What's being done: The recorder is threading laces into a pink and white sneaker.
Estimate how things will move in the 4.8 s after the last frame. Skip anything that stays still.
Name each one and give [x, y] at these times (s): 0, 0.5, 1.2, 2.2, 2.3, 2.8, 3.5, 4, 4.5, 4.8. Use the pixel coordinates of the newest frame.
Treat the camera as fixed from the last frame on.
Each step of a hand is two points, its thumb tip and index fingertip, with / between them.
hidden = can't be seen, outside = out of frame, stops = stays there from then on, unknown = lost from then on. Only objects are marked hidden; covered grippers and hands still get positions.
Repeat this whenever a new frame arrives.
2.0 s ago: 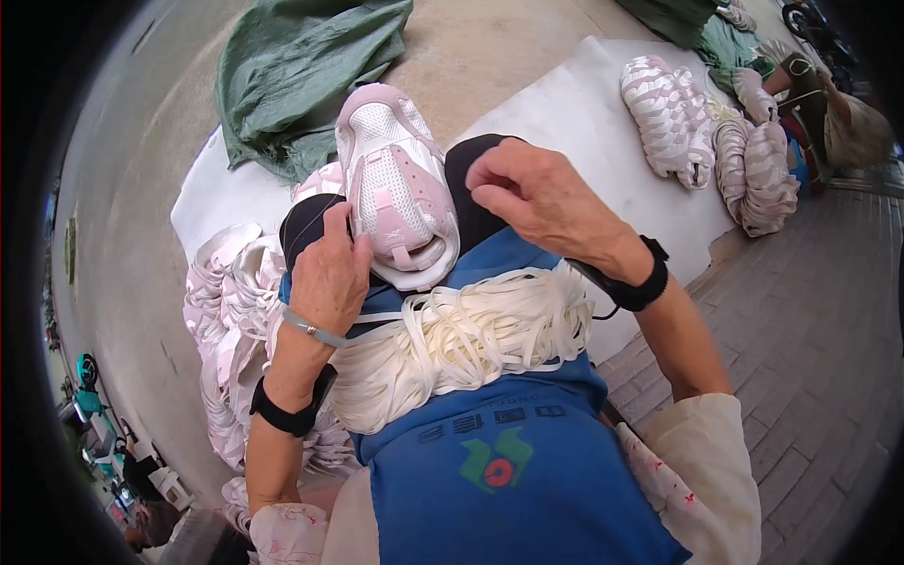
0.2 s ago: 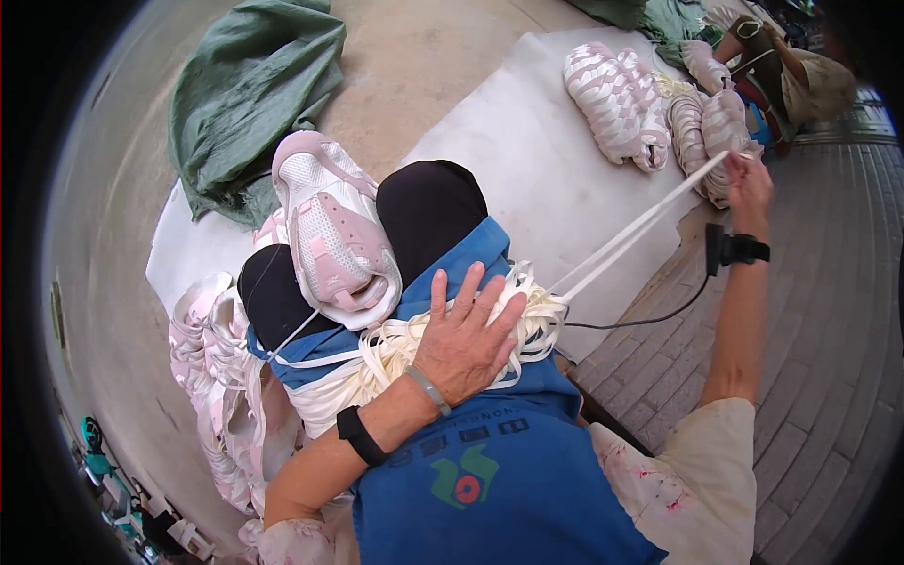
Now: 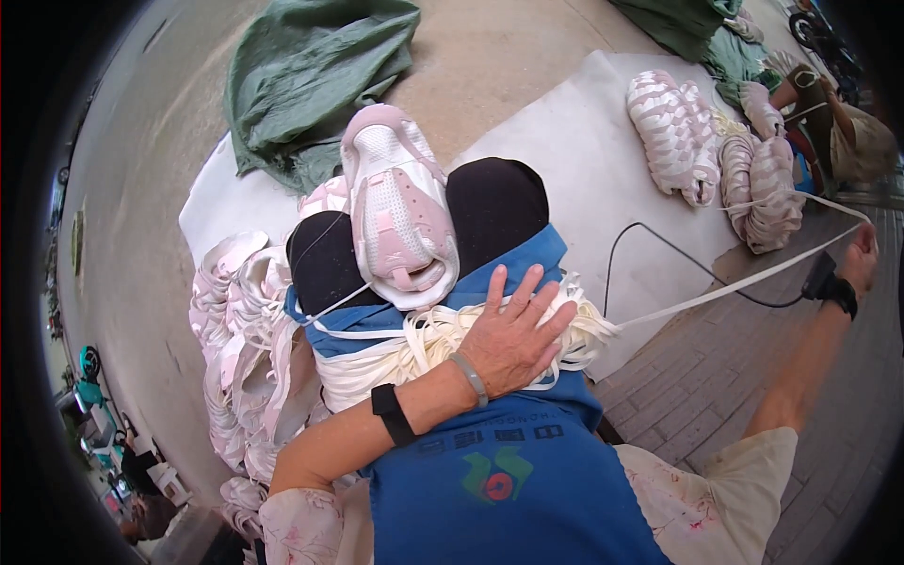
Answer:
white flat shoelace: [756, 277] [457, 208] [345, 265] [388, 263] [405, 264] [418, 281] [410, 289] [400, 281] [415, 284] [405, 283]
left hand: [556, 347]/[576, 309] [464, 265]/[470, 210] [241, 196]/[284, 201] [340, 272]/[329, 269] [364, 276]/[352, 282] [385, 308]/[368, 299] [362, 324]/[352, 318] [333, 249]/[328, 234] [377, 260]/[363, 249] [363, 234]/[360, 231]
right hand: [873, 238]/[874, 228] [472, 156]/[440, 159] [386, 284]/[367, 182] [482, 299]/[456, 291] [490, 317]/[469, 308] [537, 219]/[548, 214] [508, 229]/[501, 214] [502, 214]/[505, 202] [443, 249]/[453, 220] [443, 228]/[441, 210]

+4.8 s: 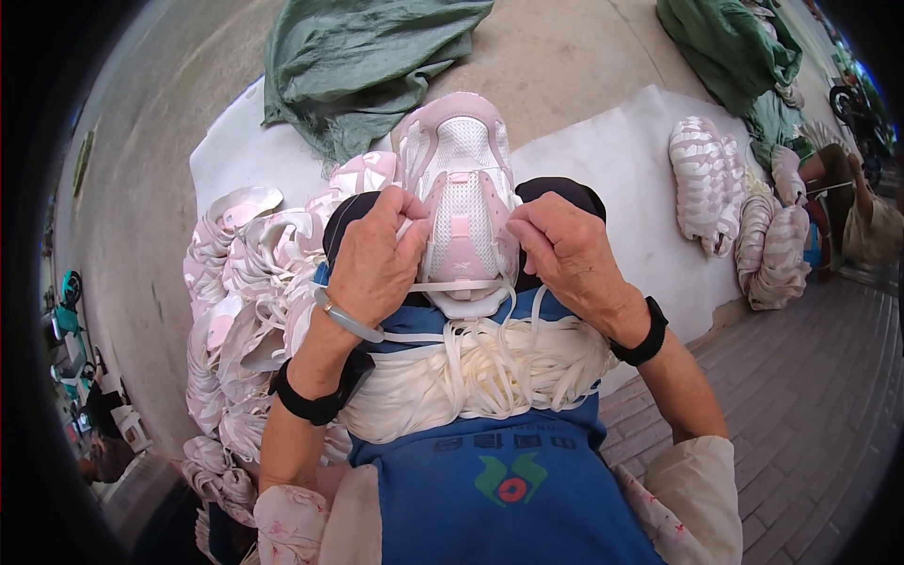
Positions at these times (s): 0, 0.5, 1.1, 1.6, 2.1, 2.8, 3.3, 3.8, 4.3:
left hand: [422, 223]/[418, 219] [436, 198]/[429, 187] [456, 183]/[449, 172] [455, 178]/[445, 170] stops
right hand: [514, 238]/[516, 219] [509, 206]/[514, 199] [496, 185]/[497, 181] [491, 179]/[493, 173] [486, 179]/[488, 173] [490, 176]/[493, 171] [489, 181]/[499, 180] [490, 175]/[500, 179] [488, 185]/[491, 181]

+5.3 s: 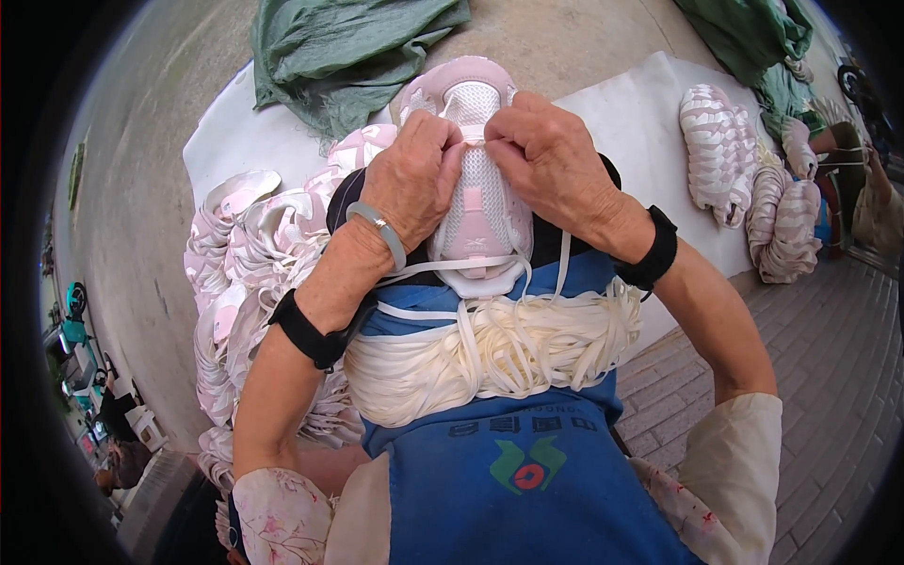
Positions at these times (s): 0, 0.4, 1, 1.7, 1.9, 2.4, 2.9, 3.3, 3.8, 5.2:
white flat shoelace: [472, 263] [473, 262] [469, 262] [468, 264] [470, 262] [468, 263] [467, 262] [464, 264] [430, 267] [344, 188]
left hand: [458, 148]/[452, 140] [453, 153]/[446, 142] [456, 149]/[446, 139] [452, 152]/[445, 143] [454, 151]/[447, 143] [451, 154]/[445, 145] [449, 151]/[443, 145] [441, 153]/[429, 154] [386, 169]/[391, 152] [194, 255]/[242, 241]
right hand: [495, 148]/[499, 144] [493, 155]/[495, 148] [492, 138]/[495, 137] [494, 144]/[491, 131] [487, 149]/[487, 135] [487, 153]/[489, 143] [482, 157]/[488, 145] [518, 125]/[516, 112] [444, 244]/[441, 235] [500, 158]/[485, 160]

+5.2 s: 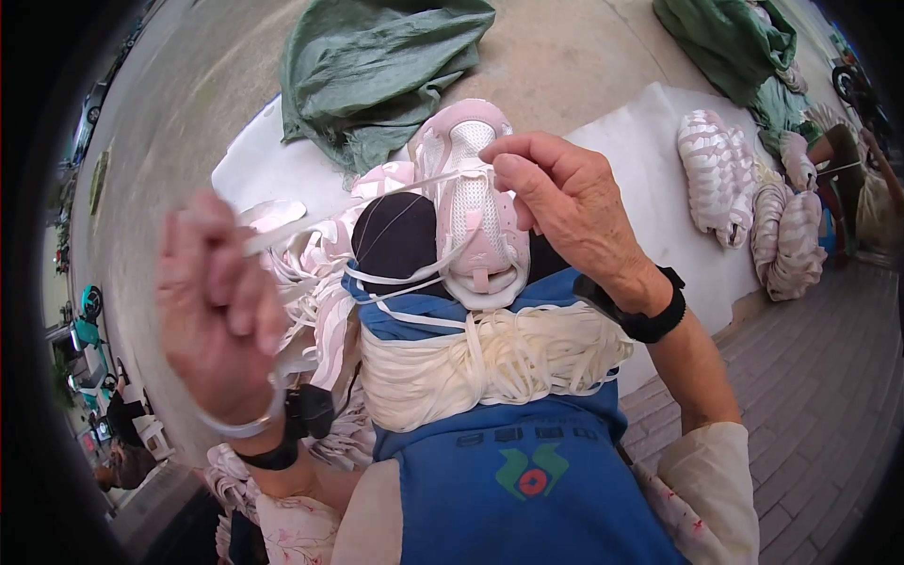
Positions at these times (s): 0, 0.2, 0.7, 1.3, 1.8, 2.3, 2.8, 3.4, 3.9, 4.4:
white flat shoelace: [360, 202] [327, 214] [260, 242] [407, 202] [449, 203] [457, 176] [455, 174] [454, 180] [462, 179] [467, 177]
right hand: [481, 181]/[472, 185] [512, 189]/[507, 189] [512, 159]/[505, 153] [453, 211]/[442, 166] [903, 240]/[899, 228] [514, 165]/[504, 151] [498, 172]/[496, 164] [494, 197]/[490, 190] [501, 179]/[506, 179] [508, 173]/[514, 172]

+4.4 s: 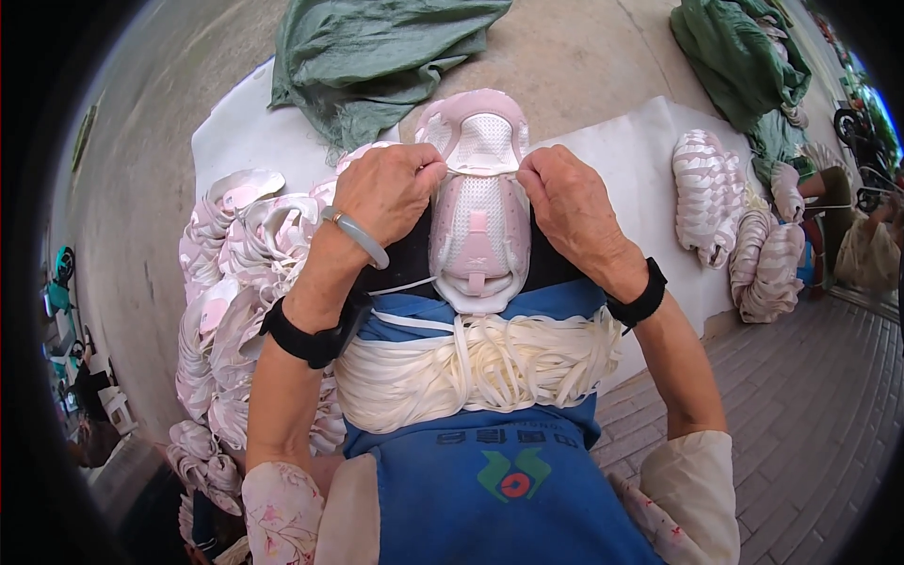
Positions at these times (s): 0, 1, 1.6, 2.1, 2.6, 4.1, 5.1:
white flat shoelace: [480, 171] [481, 169] [481, 168] [479, 155] [487, 163] [480, 156] [457, 156]
left hand: [437, 167]/[425, 169] [447, 160]/[440, 163] [452, 196]/[441, 177] [439, 165]/[438, 155] [450, 173]/[449, 154] [459, 173]/[458, 145] [447, 164]/[449, 151]
right hand: [524, 175]/[531, 174] [517, 176]/[526, 176] [505, 200]/[528, 175] [518, 192]/[525, 180] [533, 190]/[523, 168] [520, 192]/[516, 183] [457, 174]/[473, 171]

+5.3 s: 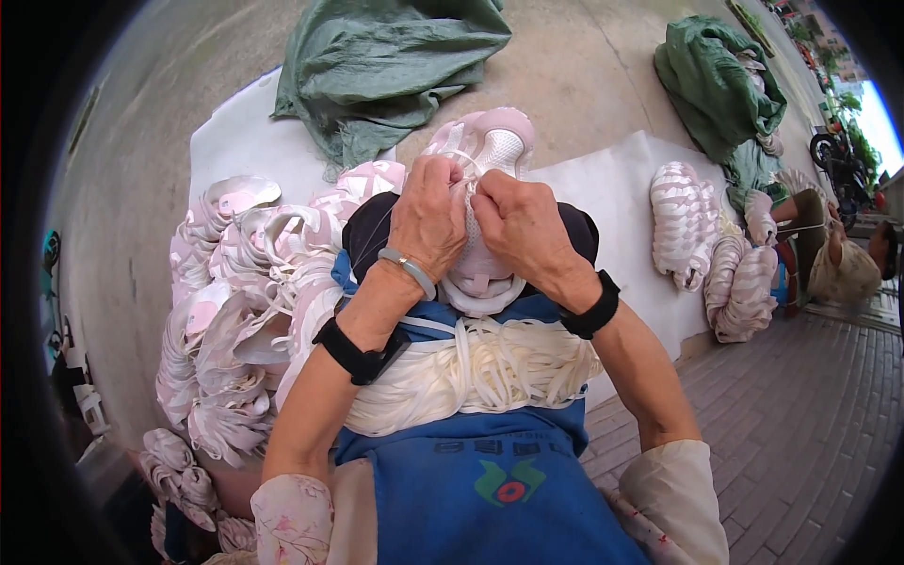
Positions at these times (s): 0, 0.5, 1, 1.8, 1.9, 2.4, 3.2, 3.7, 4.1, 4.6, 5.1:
white flat shoelace: [470, 178] [470, 331] [522, 288] [447, 250] [447, 247] [450, 345] [492, 296] [508, 283] [495, 291] [480, 280] [441, 253]
left hand: [460, 185]/[457, 173] [494, 212]/[511, 239] [545, 443]/[541, 437] [462, 274]/[459, 289] [457, 274]/[454, 292] [371, 199]/[395, 213] [485, 345]/[479, 368] [511, 365]/[498, 359] [500, 367]/[484, 363] [468, 349]/[488, 362] [372, 310]/[401, 330]
right hand: [475, 205]/[485, 206] [497, 490]/[488, 478] [516, 275]/[489, 290] [484, 385]/[494, 374] [502, 369]/[509, 360] [530, 409]/[508, 412] [519, 332]/[508, 326] [509, 237]/[477, 245] [503, 253]/[481, 252] [500, 241]/[463, 238] [531, 256]/[512, 273]

